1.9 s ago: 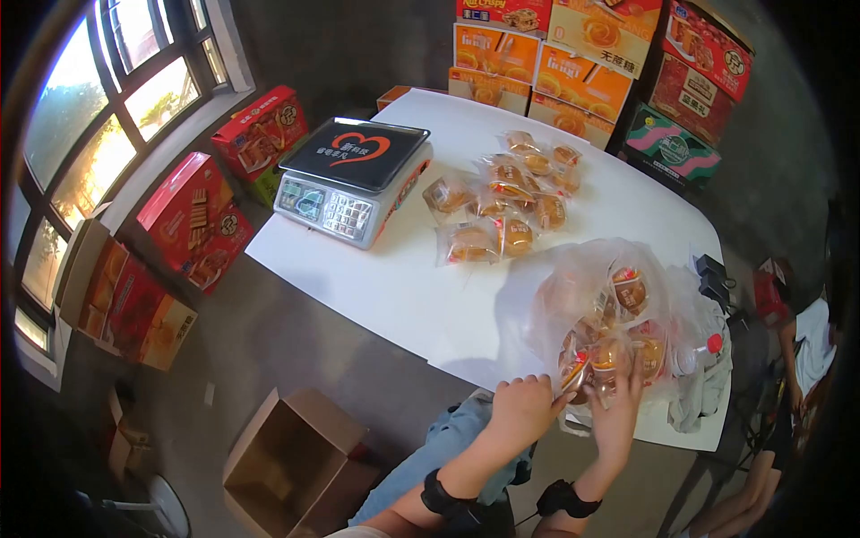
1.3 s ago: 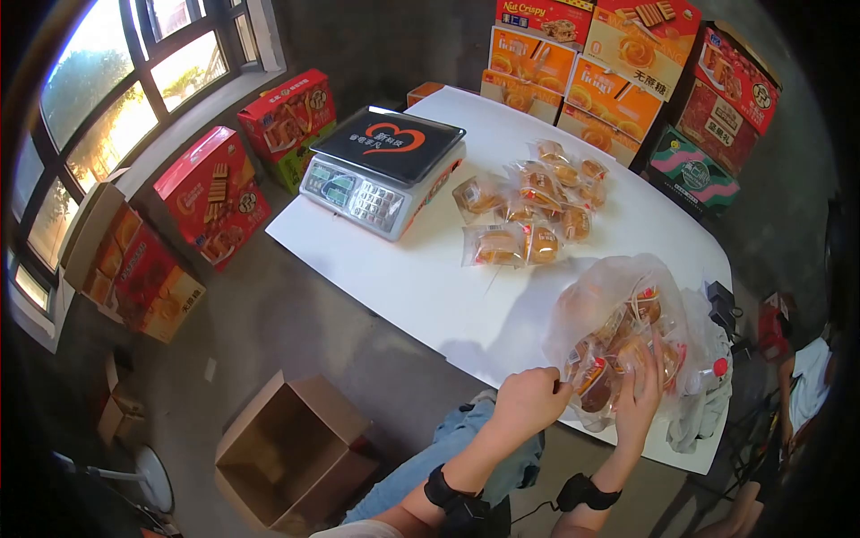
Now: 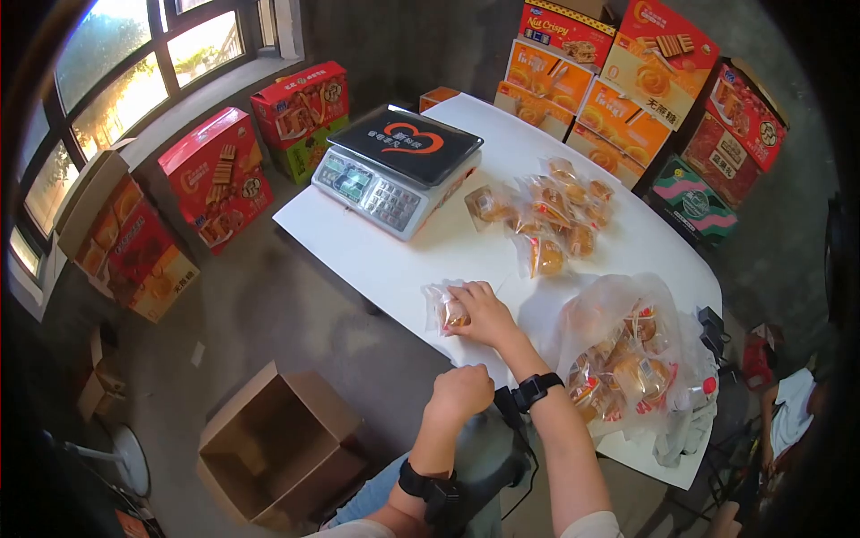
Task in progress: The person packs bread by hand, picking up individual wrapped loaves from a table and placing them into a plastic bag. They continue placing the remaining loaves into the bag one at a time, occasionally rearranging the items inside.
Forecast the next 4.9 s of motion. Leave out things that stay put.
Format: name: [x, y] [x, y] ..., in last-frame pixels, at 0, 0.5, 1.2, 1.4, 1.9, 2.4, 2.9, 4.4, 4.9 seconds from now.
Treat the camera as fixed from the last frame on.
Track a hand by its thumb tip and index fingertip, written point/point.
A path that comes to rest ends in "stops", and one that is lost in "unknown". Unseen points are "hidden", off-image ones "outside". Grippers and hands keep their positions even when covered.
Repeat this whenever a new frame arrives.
wrapped bread bun: [450, 309] [557, 341] [540, 377] [543, 376] [552, 387] [601, 397] [605, 386] hidden hidden
wrapped bread bun: [546, 257] [546, 257] [546, 257] [546, 257] [546, 257] [546, 257] [546, 257] [544, 254] [523, 268]
left hand: [485, 382]/[477, 384] [490, 336]/[499, 341] [490, 327]/[523, 342] [493, 329]/[522, 339] [488, 334]/[527, 339] [550, 355]/[541, 363] [563, 390]/[551, 386] [555, 397]/[534, 402] [492, 347]/[474, 351]
right hand: [449, 333]/[452, 290] [602, 330]/[575, 307] [605, 397]/[570, 370] [608, 400]/[567, 370] [560, 436]/[562, 419] [597, 447]/[599, 431] [600, 405]/[607, 413] [532, 266]/[562, 248] [528, 296]/[537, 241]

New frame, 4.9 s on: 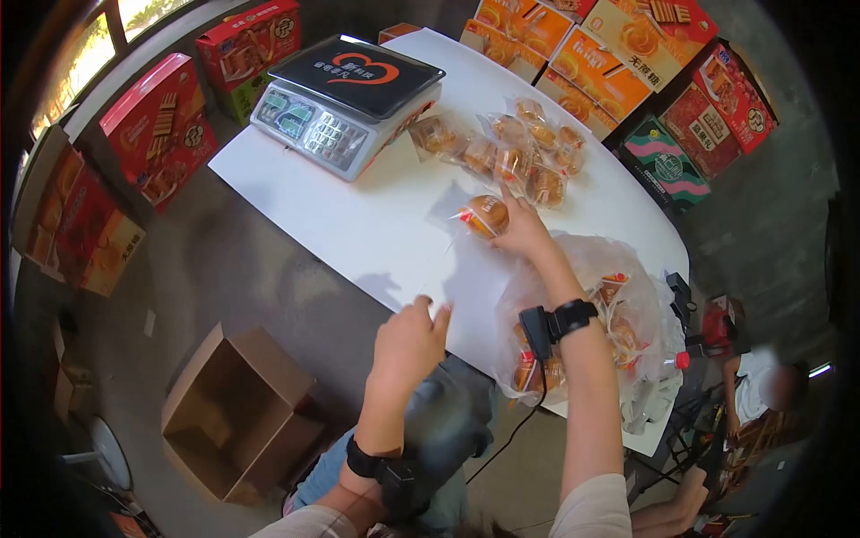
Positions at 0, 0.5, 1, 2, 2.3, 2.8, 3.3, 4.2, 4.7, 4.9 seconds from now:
wrapped bread bun: [485, 215] [486, 318] [534, 374] [590, 342] [591, 326] hidden hidden hidden hidden hidden
wrapped bread bun: [509, 163] [509, 163] [509, 163] [509, 163] [509, 163] [509, 163] [505, 181] [534, 309] [591, 365] [627, 359]
left hand: [450, 311]/[429, 313] [449, 293]/[452, 283] [507, 329]/[514, 322] [526, 353]/[508, 358] [531, 350]/[515, 357] [518, 356]/[508, 360] [491, 362]/[481, 367] [530, 343]/[504, 287] [556, 355]/[544, 352] [521, 348]/[489, 349]
right hand: [491, 247]/[503, 186] [507, 354]/[531, 283] [542, 407]/[585, 332] [586, 361]/[592, 328] [589, 344]/[599, 306] [571, 271]/[578, 230] [490, 198]/[512, 161] [578, 277]/[558, 265] [613, 380]/[623, 348] [644, 376]/[660, 351]

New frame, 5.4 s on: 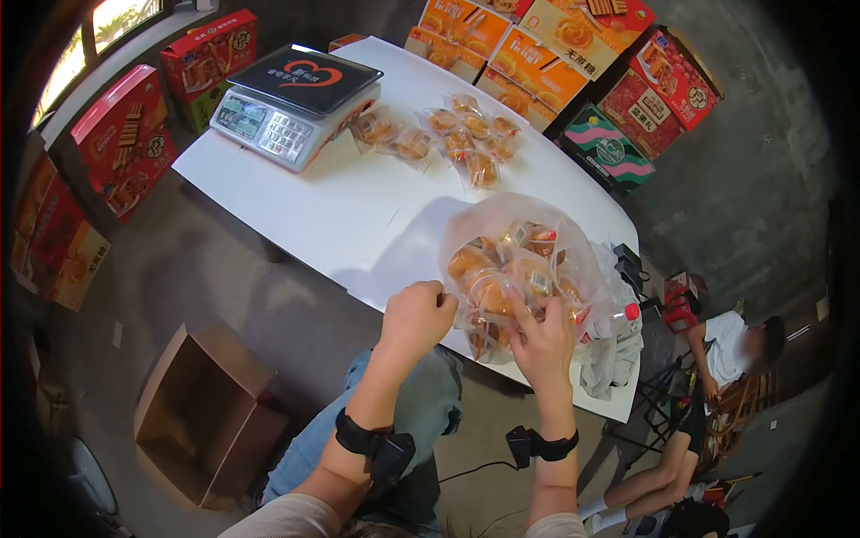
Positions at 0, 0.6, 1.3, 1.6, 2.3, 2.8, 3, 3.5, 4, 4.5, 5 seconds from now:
translucent plastic bag: [517, 272] [515, 269] [489, 255] [480, 256] [500, 265] [519, 260] [515, 258] [506, 263] [501, 259] [503, 242] [504, 264]
wrapped bread bun: [500, 297] [498, 245] hidden hidden hidden hidden hidden hidden hidden hidden hidden
wrapped bread bun: [481, 169] [481, 169] [481, 169] [479, 166] [521, 189] [501, 272] [513, 265] hidden hidden hidden hidden
wrapped bread bun: [374, 129] [374, 129] [374, 129] [374, 129] [374, 129] [374, 129] [374, 129] [374, 129] [374, 129] [365, 138] [354, 195]
left hand: [451, 299]/[438, 306] [468, 297]/[451, 306] [432, 309]/[413, 315] [434, 311]/[420, 316] [438, 308]/[424, 314] [479, 293]/[467, 302] [497, 299]/[482, 309] [476, 296]/[463, 305] [429, 331]/[425, 336] [428, 332]/[429, 334] [439, 327]/[425, 332]
right hand: [508, 330]/[508, 293] [507, 267]/[501, 226] [479, 158]/[494, 142] [468, 182]/[495, 152] [559, 176]/[510, 178] [503, 301]/[507, 253] [503, 267]/[518, 227] [513, 205]/[530, 200] [401, 141]/[400, 111] [374, 158]/[371, 124] [352, 203]/[353, 176]

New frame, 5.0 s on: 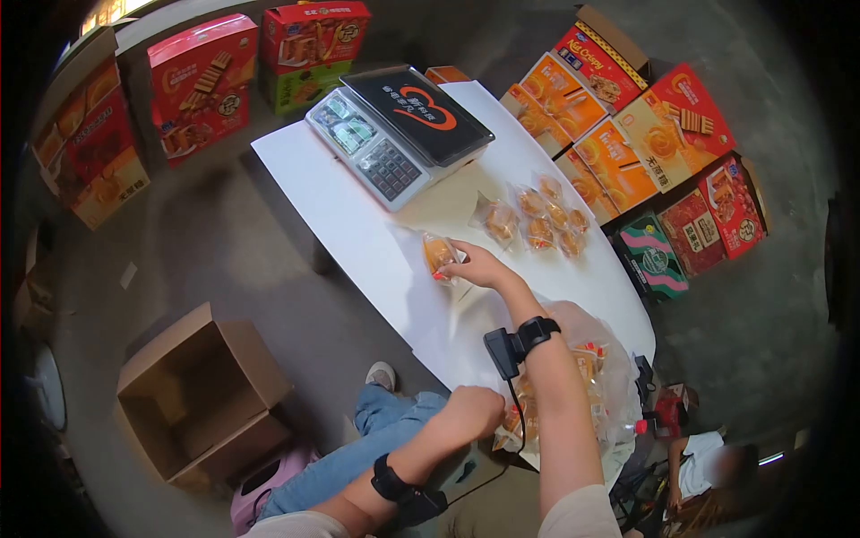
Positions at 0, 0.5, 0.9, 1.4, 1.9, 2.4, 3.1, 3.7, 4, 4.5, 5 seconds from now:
translucent plastic bag: [571, 377] [575, 390] [575, 390] [575, 390] [575, 390] [573, 387] [562, 381] [567, 379] [555, 386] [567, 381] [567, 381]
wrapped bread bun: [441, 256] [525, 316] [527, 389] [503, 466] [539, 421] [515, 445] [581, 409] [559, 370] hidden hidden hidden
wrapped bread bun: [500, 222] [500, 222] [500, 222] [500, 222] [500, 222] [500, 222] [500, 222] [500, 222] [500, 222] [497, 222] [458, 230]
left hand: [502, 416]/[485, 415] [478, 342]/[463, 330] [516, 382]/[507, 370] [526, 413]/[532, 407] [528, 403]/[509, 394] [532, 415]/[506, 417] [521, 407]/[499, 408] [541, 417]/[529, 417] [516, 412]/[501, 413] [463, 365]/[444, 365] [462, 365]/[443, 369]
right hand: [445, 270]/[449, 239] [552, 349]/[536, 325] [589, 412]/[560, 382] [556, 442]/[531, 412] [562, 451]/[571, 417] [549, 462]/[556, 418] [579, 433]/[610, 419] [570, 381]/[562, 352] [586, 316]/[576, 302] [484, 241]/[505, 212] [448, 252]/[465, 220]

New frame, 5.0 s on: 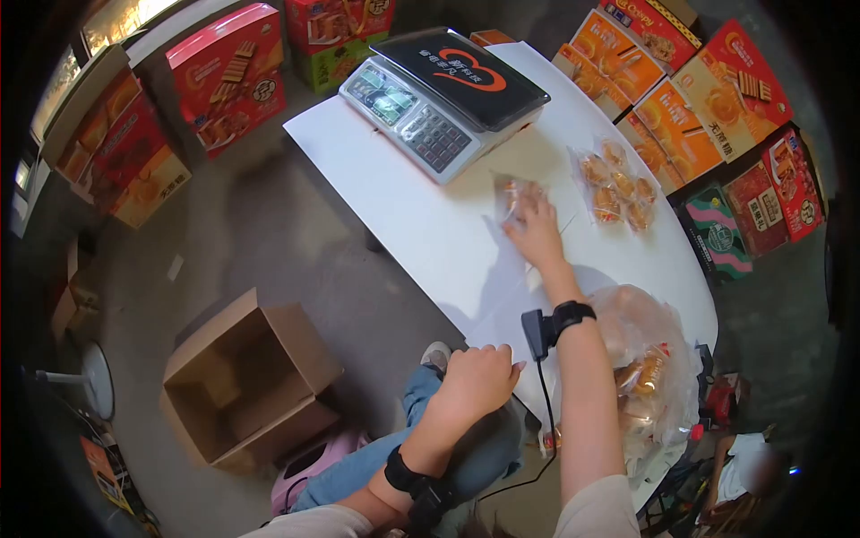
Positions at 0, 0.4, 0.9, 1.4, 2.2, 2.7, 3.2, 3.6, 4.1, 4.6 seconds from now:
translucent plastic bag: [632, 374] [632, 374] [632, 374] [632, 374] [633, 370] [640, 367] [644, 378] [641, 374] [648, 364] [641, 359]
wrapped bread bun: [517, 202] [467, 261] [551, 292] [555, 315] [624, 417] [644, 409] [620, 374] [606, 359] [618, 354] [613, 350]
left hand: [518, 364]/[496, 366] [489, 376]/[474, 378] [519, 326]/[489, 296] [535, 327]/[502, 294] [621, 397]/[607, 388] [631, 389]/[633, 379] [600, 365]/[603, 355] [583, 348]/[597, 346] [595, 353]/[610, 353] [592, 350]/[608, 344]
right hand: [506, 228]/[524, 191] [471, 293]/[466, 256] [594, 313]/[584, 277] [572, 482]/[560, 481] [623, 427]/[616, 424] [612, 429]/[636, 422] [590, 423]/[636, 404] [616, 406]/[654, 397] [614, 397]/[653, 379] [589, 458]/[626, 461]

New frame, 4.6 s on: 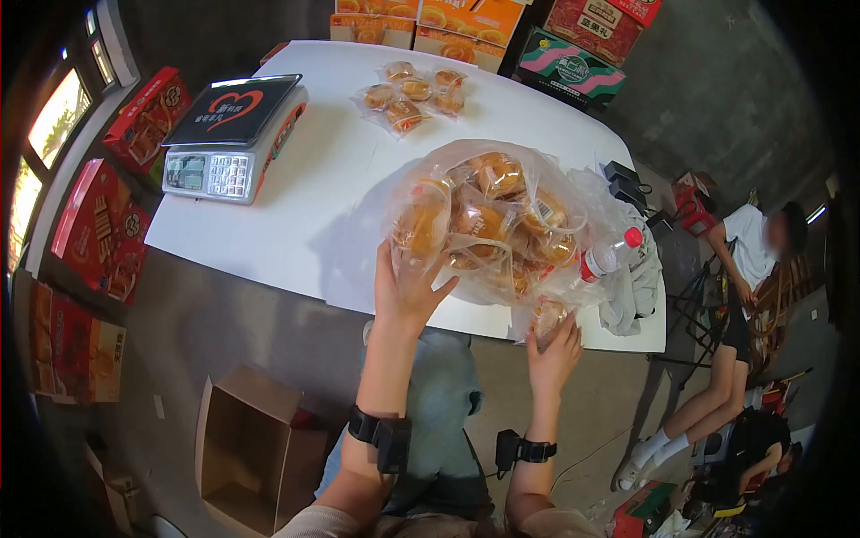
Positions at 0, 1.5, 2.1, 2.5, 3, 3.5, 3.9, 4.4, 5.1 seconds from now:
translucent plastic bag: [486, 218] [486, 218] [486, 218] [486, 218] [462, 220] [459, 216] [451, 211] [458, 209] [470, 224]
wrapped bread bun: [421, 225] [367, 242] [430, 277] [490, 254] [526, 182] [499, 174] [461, 215] [485, 170] hidden
wrapped bread bun: [550, 319] [509, 174] [507, 218] hidden hidden hidden hidden hidden hidden
left hand: [388, 239]/[417, 223] [364, 247]/[383, 219] [393, 265]/[386, 236] [398, 266]/[388, 253] [417, 205]/[439, 222] [414, 203]/[433, 219] [408, 222]/[414, 238] [475, 254]/[476, 274] [412, 260]/[408, 261]
right hand: [534, 335]/[576, 314] [495, 188]/[527, 155] [518, 250]/[536, 211] [502, 267]/[540, 208] [522, 214]/[563, 170] [502, 196]/[546, 152] [482, 228]/[462, 207] [471, 205]/[450, 185] [588, 229]/[569, 200]

